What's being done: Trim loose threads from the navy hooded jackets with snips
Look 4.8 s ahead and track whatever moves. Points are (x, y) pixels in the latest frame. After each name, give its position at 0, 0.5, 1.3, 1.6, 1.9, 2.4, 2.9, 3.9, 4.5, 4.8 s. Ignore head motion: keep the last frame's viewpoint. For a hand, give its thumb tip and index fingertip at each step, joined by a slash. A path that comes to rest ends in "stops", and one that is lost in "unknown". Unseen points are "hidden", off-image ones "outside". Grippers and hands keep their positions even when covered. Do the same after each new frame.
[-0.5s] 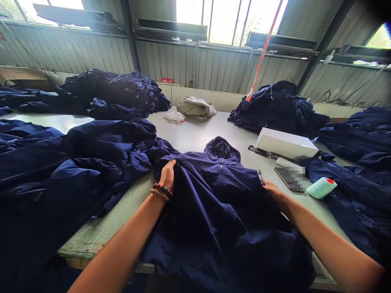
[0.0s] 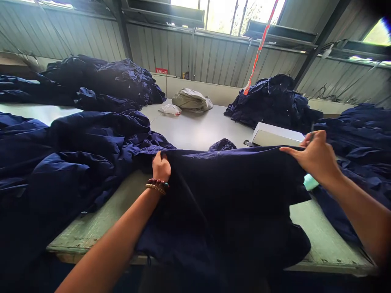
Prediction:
navy hooded jacket: (225, 199) (222, 208) (221, 201) (222, 209) (224, 210) (224, 208) (220, 207) (227, 195) (229, 198) (230, 198)
black thread snips: (312, 132) (239, 161) (238, 173) (235, 171) (235, 171) (240, 168) (258, 163) (301, 223) outside (277, 278)
left hand: (165, 155)/(165, 151) (193, 172)/(188, 162) (204, 181)/(200, 176) (206, 184)/(196, 174) (208, 181)/(200, 175) (218, 193)/(208, 166) (212, 179)/(199, 161) (167, 256)/(178, 222) (194, 268)/(202, 239) (231, 268)/(231, 250)
right hand: (279, 148)/(304, 141) (233, 168)/(236, 164) (228, 179)/(236, 176) (225, 187)/(234, 175) (226, 189)/(234, 175) (228, 185)/(234, 165) (245, 165)/(251, 163) (290, 223)/(297, 227) (308, 279)/(316, 288) (256, 269)/(267, 273)

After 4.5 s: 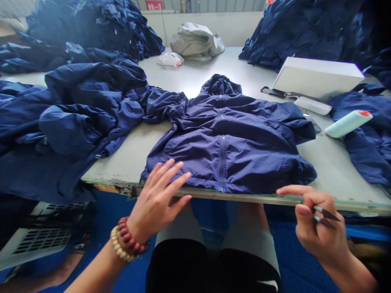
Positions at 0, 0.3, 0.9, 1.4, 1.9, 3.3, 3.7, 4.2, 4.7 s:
black thread snips: (325, 217) (263, 202) (260, 204) (256, 204) (254, 205) (257, 198) (257, 190) (252, 198) (253, 186)
left hand: (188, 195)/(194, 174) (221, 196)/(223, 184) (224, 193)/(224, 185) (226, 188)/(226, 183) (224, 187)/(227, 187) (228, 194)/(230, 190) (226, 199)/(223, 195) (228, 193)/(226, 180) (229, 187)/(228, 186)
right hand: (296, 204)/(301, 209) (244, 196)/(254, 199) (248, 195)/(253, 200) (251, 203)/(247, 200) (244, 202)/(242, 203) (249, 197)/(245, 197) (251, 188)/(246, 189) (244, 198)/(242, 188) (250, 185)/(245, 182)

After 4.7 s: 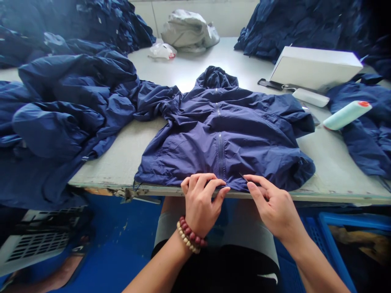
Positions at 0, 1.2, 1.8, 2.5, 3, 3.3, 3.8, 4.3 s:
black thread snips: (252, 184) (256, 188) (249, 199) (253, 193) (241, 190) (240, 192) (236, 191) (237, 191)
left hand: (227, 186)/(225, 185) (222, 189)/(225, 181) (219, 182)/(221, 185) (222, 185)/(224, 183) stops
right hand: (248, 183)/(243, 180) (254, 192)/(239, 189) (249, 202)/(232, 189) (251, 199)/(238, 198) (239, 197)/(235, 186) stops

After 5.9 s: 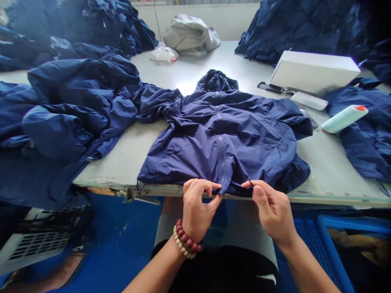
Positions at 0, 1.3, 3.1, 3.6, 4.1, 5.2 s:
navy hooded jacket: (221, 141) (220, 142) (216, 146) (215, 146) (214, 146) (217, 124)
black thread snips: (252, 185) (339, 199) (315, 96) (305, 100) hidden (311, 150)
left hand: (217, 191)/(210, 201) (145, 188)/(155, 176) (148, 174)/(148, 171) unknown
right hand: (254, 189)/(243, 187) (304, 198)/(329, 196) (306, 105)/(312, 103) (283, 112)/(309, 104) unknown

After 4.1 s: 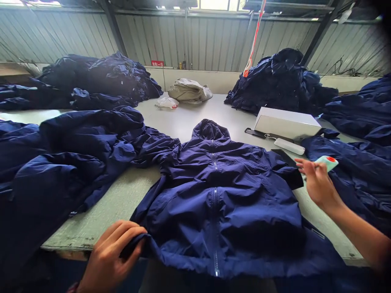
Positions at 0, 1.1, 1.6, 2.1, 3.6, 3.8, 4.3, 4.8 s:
navy hooded jacket: (215, 195) (217, 173) (218, 168) (215, 164) (216, 166) (218, 165) stops
black thread snips: hidden (311, 203) (322, 180) hidden (287, 177) (241, 173) stops
left hand: (142, 239)/(146, 235) (147, 204)/(160, 195) (149, 180)/(148, 180) (166, 172)/(167, 176) (197, 190)/(203, 183) (218, 193)/(219, 177) (216, 183)/(217, 173) (220, 186)/(221, 173)

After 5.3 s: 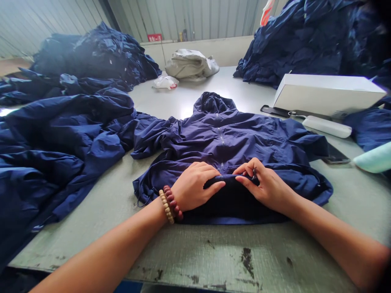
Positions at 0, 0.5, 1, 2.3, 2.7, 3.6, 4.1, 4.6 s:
black thread snips: (254, 173) (255, 172) (254, 179) (260, 179) (261, 170) (251, 182) stops
left hand: (226, 184)/(224, 181) (225, 178)/(223, 176) (228, 184)/(232, 184) (228, 186)/(228, 178) (229, 189)/(228, 180) (231, 192)/(229, 181) stops
right hand: (238, 178)/(250, 177) (239, 172)/(251, 175) (238, 179)/(245, 182) (241, 176)/(252, 180) (249, 179)/(256, 168) (242, 185)/(241, 187) stops

